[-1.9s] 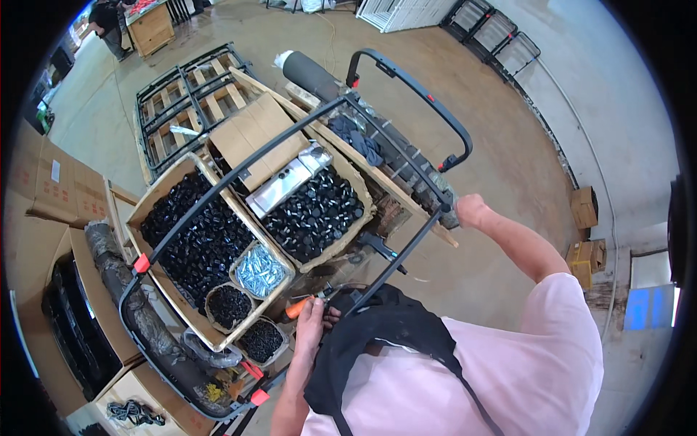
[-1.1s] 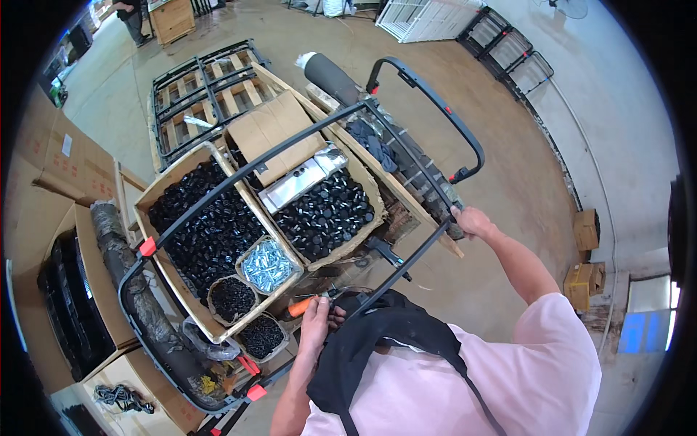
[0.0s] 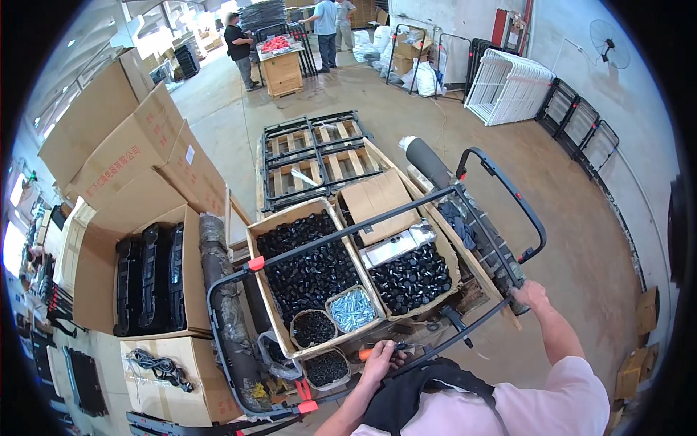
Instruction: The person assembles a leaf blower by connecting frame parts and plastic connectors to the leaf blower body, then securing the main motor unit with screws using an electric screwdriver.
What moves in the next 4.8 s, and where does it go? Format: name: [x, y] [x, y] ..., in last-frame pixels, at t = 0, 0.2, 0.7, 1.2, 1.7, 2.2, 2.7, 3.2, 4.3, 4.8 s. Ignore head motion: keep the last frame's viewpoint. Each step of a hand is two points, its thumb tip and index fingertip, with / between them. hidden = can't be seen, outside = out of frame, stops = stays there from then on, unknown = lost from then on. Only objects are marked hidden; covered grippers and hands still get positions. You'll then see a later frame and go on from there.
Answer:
black plastic knob with threaded stud: [394, 351] [386, 357] [364, 359] [358, 352] [379, 334] [398, 328] [404, 325] stops
left hand: [391, 342]/[397, 347] [382, 346]/[389, 351] [353, 355]/[365, 351] [348, 352]/[362, 342] [370, 335]/[382, 325] [385, 333]/[385, 324] [395, 328]/[395, 320] [398, 325]/[400, 324] [391, 327]/[391, 327] [395, 341]/[393, 336]
right hand: [515, 286]/[525, 293] [515, 287]/[526, 293] [515, 287]/[523, 294] [515, 287]/[525, 293] [478, 291]/[481, 290] [402, 336]/[399, 326] [406, 333]/[415, 318] [413, 329]/[418, 317] [415, 335]/[412, 322] [412, 336]/[414, 318]

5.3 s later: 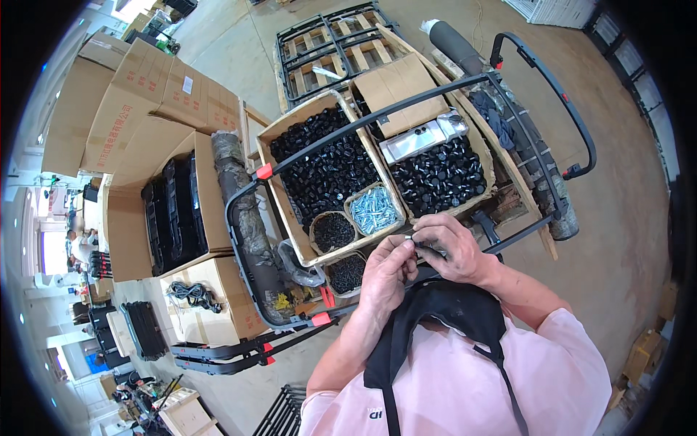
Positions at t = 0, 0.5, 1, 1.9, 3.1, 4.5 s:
left hand: [407, 243]/[407, 243] [410, 243]/[410, 244] [411, 242]/[410, 244] [416, 246]/[414, 246] [420, 258]/[418, 253] [417, 238]/[418, 236]

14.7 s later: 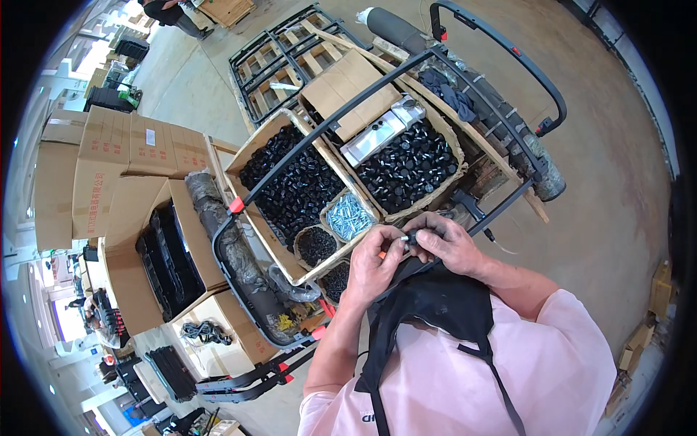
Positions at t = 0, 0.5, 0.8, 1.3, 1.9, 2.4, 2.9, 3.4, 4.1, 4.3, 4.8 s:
black plastic knob with threaded stud: [412, 238] [413, 242] [422, 227] [418, 231] [422, 229] [418, 237] [418, 225] [415, 241] [418, 236] [414, 234] [407, 240]
left hand: [398, 242]/[396, 238] [402, 238]/[400, 232] [409, 240]/[406, 234] [403, 239]/[400, 236] [406, 240]/[403, 237] [397, 223]/[399, 221] [397, 235]/[398, 234] [384, 216]/[386, 216] [380, 213]/[384, 216] [376, 208]/[380, 211] [366, 206]/[370, 206]
right hand: [419, 234]/[408, 231] [419, 245]/[416, 231] [426, 230]/[423, 221] [427, 230]/[419, 226] [432, 226]/[423, 222] [423, 238]/[419, 229] [425, 223]/[419, 219] [419, 245]/[416, 232] [422, 236]/[417, 230] [419, 235]/[417, 225] [412, 250]/[409, 230]

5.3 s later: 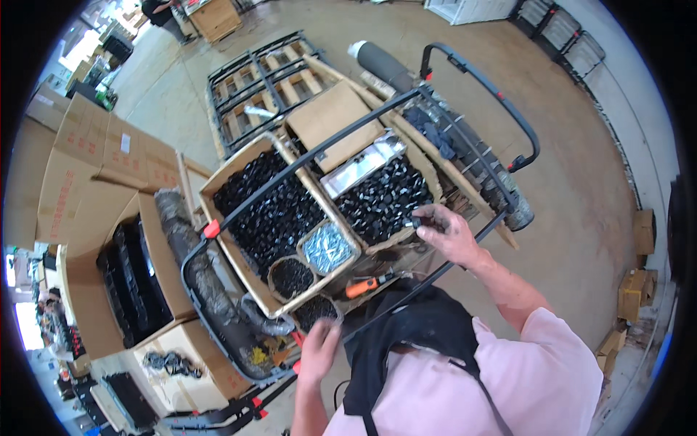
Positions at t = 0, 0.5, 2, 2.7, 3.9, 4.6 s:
black plastic knob with threaded stud: [416, 223] [425, 92] hidden hidden hidden hidden
left hand: [336, 331]/[337, 333] [333, 385]/[330, 383] [352, 310]/[349, 309] [354, 304]/[350, 303] [352, 307]/[349, 306] [353, 300]/[350, 299]
right hand: [422, 230]/[420, 214] [426, 101]/[424, 92] [408, 86]/[415, 79] [407, 86]/[416, 79] [422, 93]/[419, 90] [407, 83]/[417, 81]

